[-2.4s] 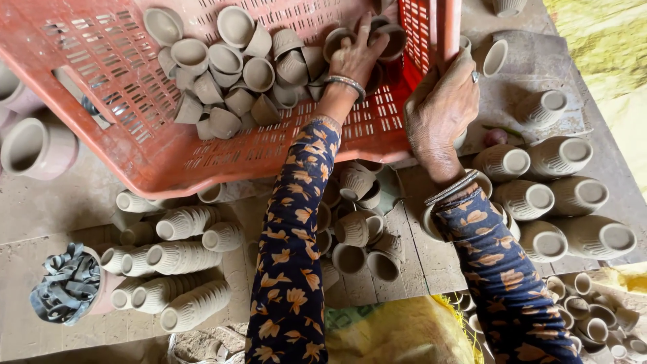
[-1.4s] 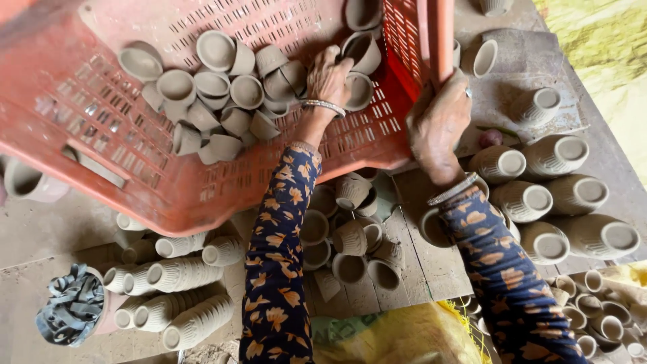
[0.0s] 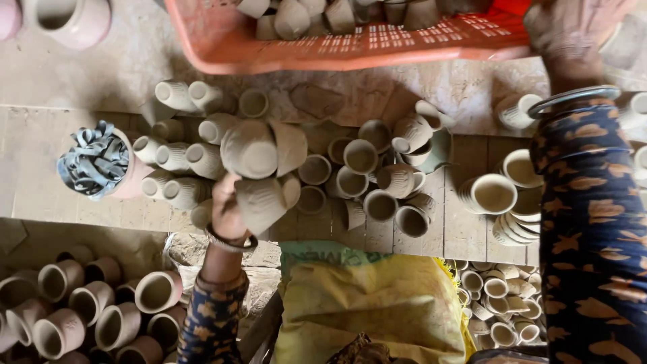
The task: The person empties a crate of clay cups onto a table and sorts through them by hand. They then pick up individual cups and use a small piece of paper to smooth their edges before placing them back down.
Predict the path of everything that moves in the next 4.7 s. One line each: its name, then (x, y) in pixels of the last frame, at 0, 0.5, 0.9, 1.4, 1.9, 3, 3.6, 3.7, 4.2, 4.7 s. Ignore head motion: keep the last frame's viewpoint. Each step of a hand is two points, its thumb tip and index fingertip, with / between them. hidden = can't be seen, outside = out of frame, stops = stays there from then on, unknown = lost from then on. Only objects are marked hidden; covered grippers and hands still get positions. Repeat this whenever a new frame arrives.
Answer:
bunch of small clay cups: (263, 170) (268, 212) (280, 266) (282, 336) outside outside outside outside outside outside
small clay cup: hidden hidden hidden (326, 275) (320, 303) outside hidden hidden hidden hidden
small patterned clay cup: hidden hidden hidden hidden hidden (324, 317) outside outside outside outside
left hand: (261, 188)/(261, 169) (261, 225)/(272, 211) (280, 255)/(289, 241) (284, 291)/(297, 279) (272, 300)/(295, 295) (309, 335)/(321, 335) outside outside outside (246, 363)/(270, 352)

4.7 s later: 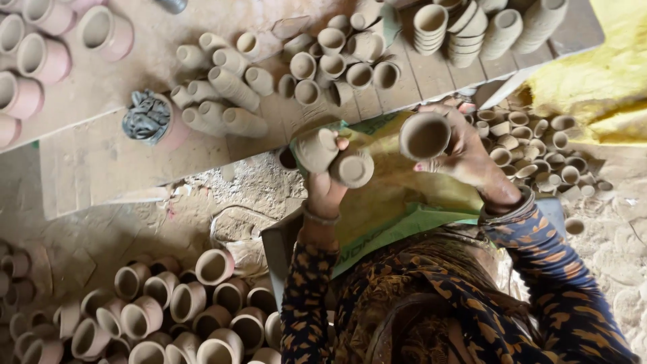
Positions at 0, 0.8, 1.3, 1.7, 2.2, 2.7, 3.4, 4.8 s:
bunch of small clay cups: (334, 158) (342, 126) (366, 104) (367, 98) (362, 90) stops
small patterned clay cup: (425, 136) (447, 103) (444, 102) (447, 98) (450, 94) (460, 106) (466, 112) (431, 143)
small piece of sanding paper: (297, 45) (297, 45) (297, 45) (297, 45) (297, 45) (293, 48) (294, 1) (434, 131)
left hand: (323, 151)/(337, 139) (339, 121)/(341, 117) (374, 106)/(379, 92) (382, 104)/(375, 83) (330, 69)/(315, 58) (296, 67)/(290, 62) (285, 31)/(282, 31) (417, 131)/(406, 97)
right hand: (416, 175)/(422, 116) (435, 110)/(442, 95) (436, 108)/(443, 92) (440, 105)/(447, 88) (444, 100)/(447, 88) (455, 113)/(459, 102) (459, 116)/(464, 108) (429, 132)/(415, 132)

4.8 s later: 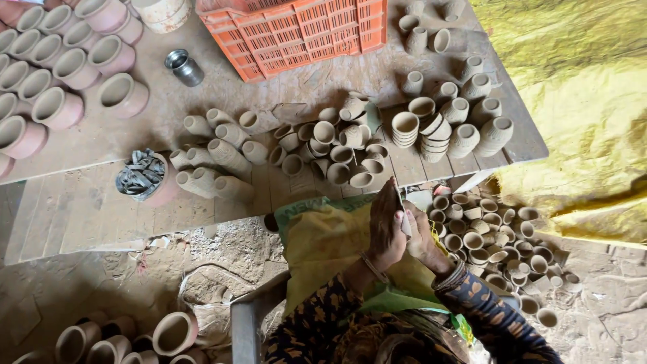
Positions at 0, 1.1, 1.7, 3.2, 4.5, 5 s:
small patterned clay cup: (408, 220) (393, 214) (386, 204) (390, 217) (407, 215) (422, 227)
small piece of sanding paper: (401, 210) (382, 197) (378, 199) (379, 215) (399, 212) (414, 234)
left hand: (395, 208)/(387, 180) (380, 190)/(383, 177) (386, 191)/(390, 178) (391, 177)/(395, 169) (394, 191)/(400, 180) (397, 190)/(395, 172)
right hand: (406, 211)/(395, 209) (387, 203)/(383, 195) (382, 199)/(383, 195) (390, 205)/(391, 198) (400, 201)/(391, 209) (401, 212)/(390, 203)

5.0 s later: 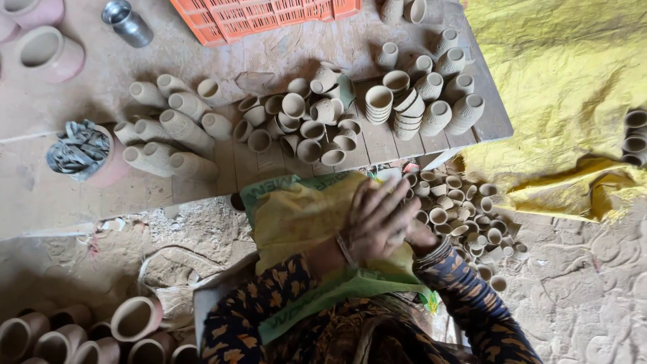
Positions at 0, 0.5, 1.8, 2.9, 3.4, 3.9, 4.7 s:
small patterned clay cup: (396, 214) (377, 204) (376, 210) (385, 224) (359, 204) (353, 214) (391, 204)
small piece of sanding paper: (397, 231) (366, 187) hidden hidden (353, 202) (347, 211) hidden
left hand: (380, 182)/(377, 161) (363, 172)/(378, 177) (363, 184)/(363, 170) (398, 226)/(407, 205) (360, 187)/(364, 173) (349, 181)/(359, 176) (388, 216)/(391, 199)
right hand: (376, 199)/(365, 189) (387, 191)/(373, 187) (369, 199)/(363, 190) (369, 196)/(366, 187) (351, 206)/(356, 192) (346, 216)/(345, 211) (399, 186)/(379, 183)

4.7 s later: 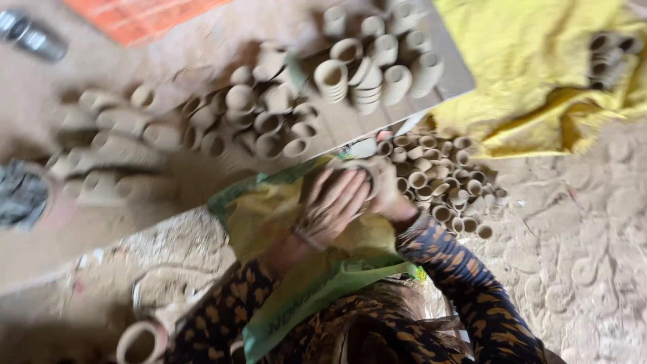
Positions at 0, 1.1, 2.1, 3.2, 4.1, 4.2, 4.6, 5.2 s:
small patterned clay cup: (362, 182) (354, 169) (343, 177) (353, 180) (342, 189) (352, 185) (350, 174) (351, 181)
small piece of sanding paper: hidden (323, 164) (325, 179) (352, 209) (315, 179) (349, 213) (337, 190) (346, 206)
left hand: (358, 199)/(357, 181) (320, 165)/(317, 149) (357, 198)/(360, 184) (358, 209)/(360, 194) (345, 202)/(347, 192) (346, 208)/(345, 198) (353, 198)/(352, 183) (351, 207)/(354, 192)
right hand: (367, 162)/(346, 163) (353, 160)/(343, 161) (358, 155)/(342, 156) (349, 167)/(341, 170) (350, 166)/(337, 168) (350, 169)/(340, 165) (350, 173)/(339, 168) (350, 162)/(338, 168)

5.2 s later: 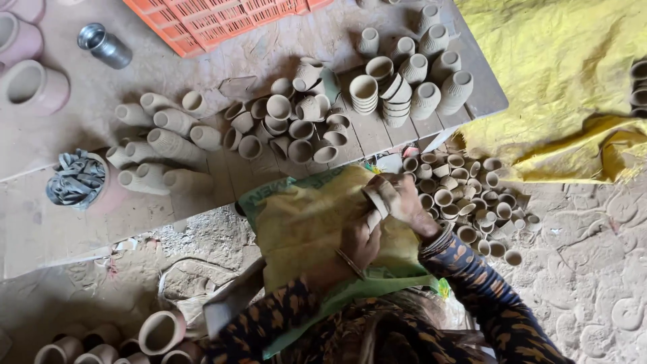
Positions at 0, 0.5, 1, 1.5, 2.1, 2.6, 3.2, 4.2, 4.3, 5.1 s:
small patterned clay cup: (381, 195) (417, 177) (394, 183) (396, 191) (407, 197) (395, 180) (378, 176) (384, 190) (378, 196) (403, 201)
small piece of sanding paper: (373, 219) (331, 194) (375, 206) (396, 224) (405, 219) (354, 197) (350, 196) (364, 182) (359, 184) (345, 181)
left hand: (377, 221)/(382, 206) (333, 201)/(331, 179) (371, 192)/(373, 176) (391, 209)/(396, 199) (414, 209)/(420, 181) (339, 181)/(344, 156) (334, 186)/(339, 156) (363, 170)/(356, 143) (360, 170)/(354, 143) (350, 196)/(344, 160)
right hand: (382, 176)/(370, 181) (424, 150)/(400, 166) (405, 157)/(384, 164) (401, 178)/(388, 174) (404, 202)/(382, 198) (425, 156)/(393, 155) (397, 177)/(383, 172) (378, 208)/(370, 196) (379, 210)/(370, 200) (417, 174)/(409, 177)

